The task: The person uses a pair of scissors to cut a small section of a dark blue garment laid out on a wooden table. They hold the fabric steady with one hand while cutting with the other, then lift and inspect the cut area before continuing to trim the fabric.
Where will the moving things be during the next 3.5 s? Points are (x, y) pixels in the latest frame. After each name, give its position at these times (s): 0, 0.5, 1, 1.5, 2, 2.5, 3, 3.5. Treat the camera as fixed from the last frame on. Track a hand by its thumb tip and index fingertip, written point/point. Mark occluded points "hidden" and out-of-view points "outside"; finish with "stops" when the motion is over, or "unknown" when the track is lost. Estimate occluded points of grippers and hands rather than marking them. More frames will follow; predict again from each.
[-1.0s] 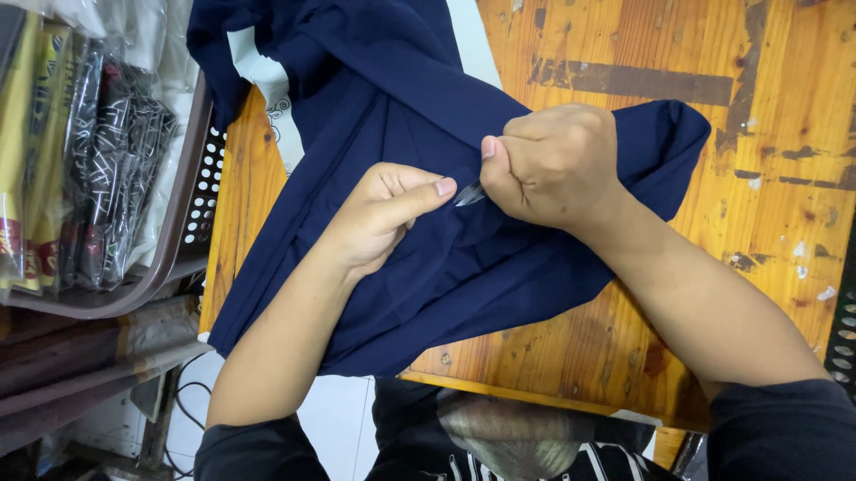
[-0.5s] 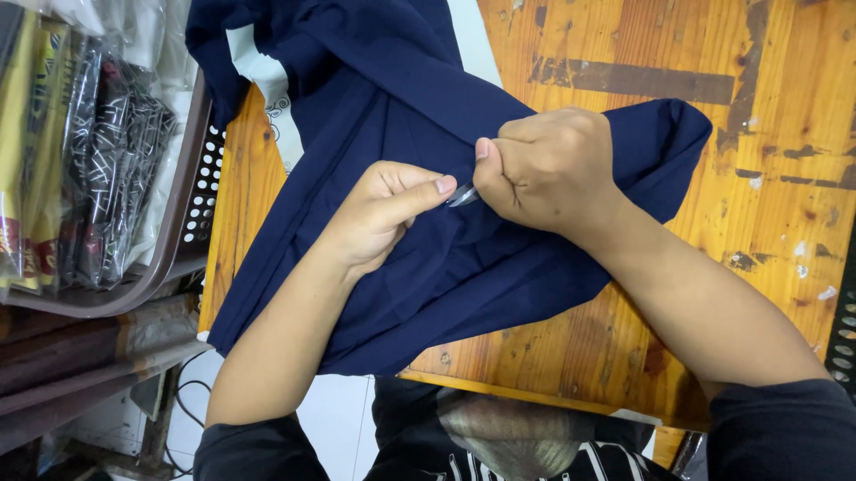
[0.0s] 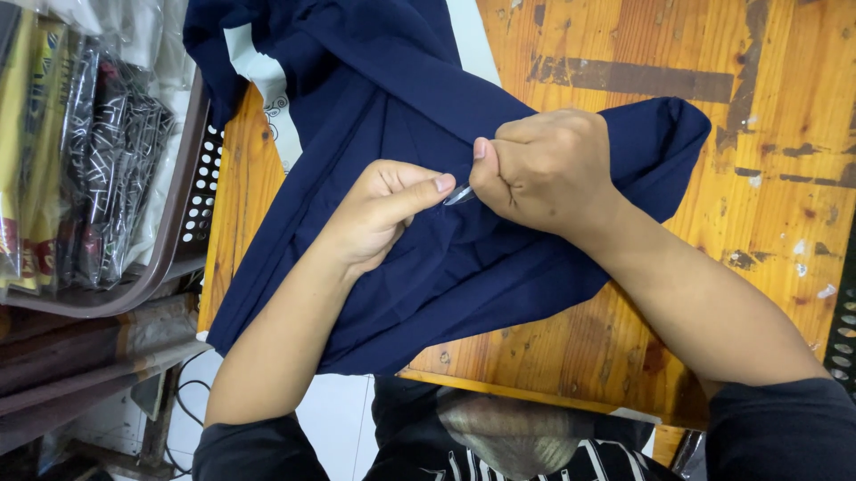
small metal thread snips: (467, 191) (465, 192) (464, 192) (466, 192) (464, 192) (507, 136) (535, 121) (542, 108)
left hand: (434, 186)/(451, 190) (434, 185)/(451, 189) (436, 184)/(445, 195) (437, 182)/(437, 200) (440, 179)/(431, 206) (446, 173)/(425, 209) (416, 147)/(433, 132) (432, 154)/(423, 116)
right hand: (485, 132)/(524, 181) (481, 134)/(521, 182) (482, 134)/(522, 184) (481, 132)/(522, 185) (479, 129)/(521, 185) (531, 80)/(540, 152) (470, 166)/(542, 150) (484, 135)/(551, 136)

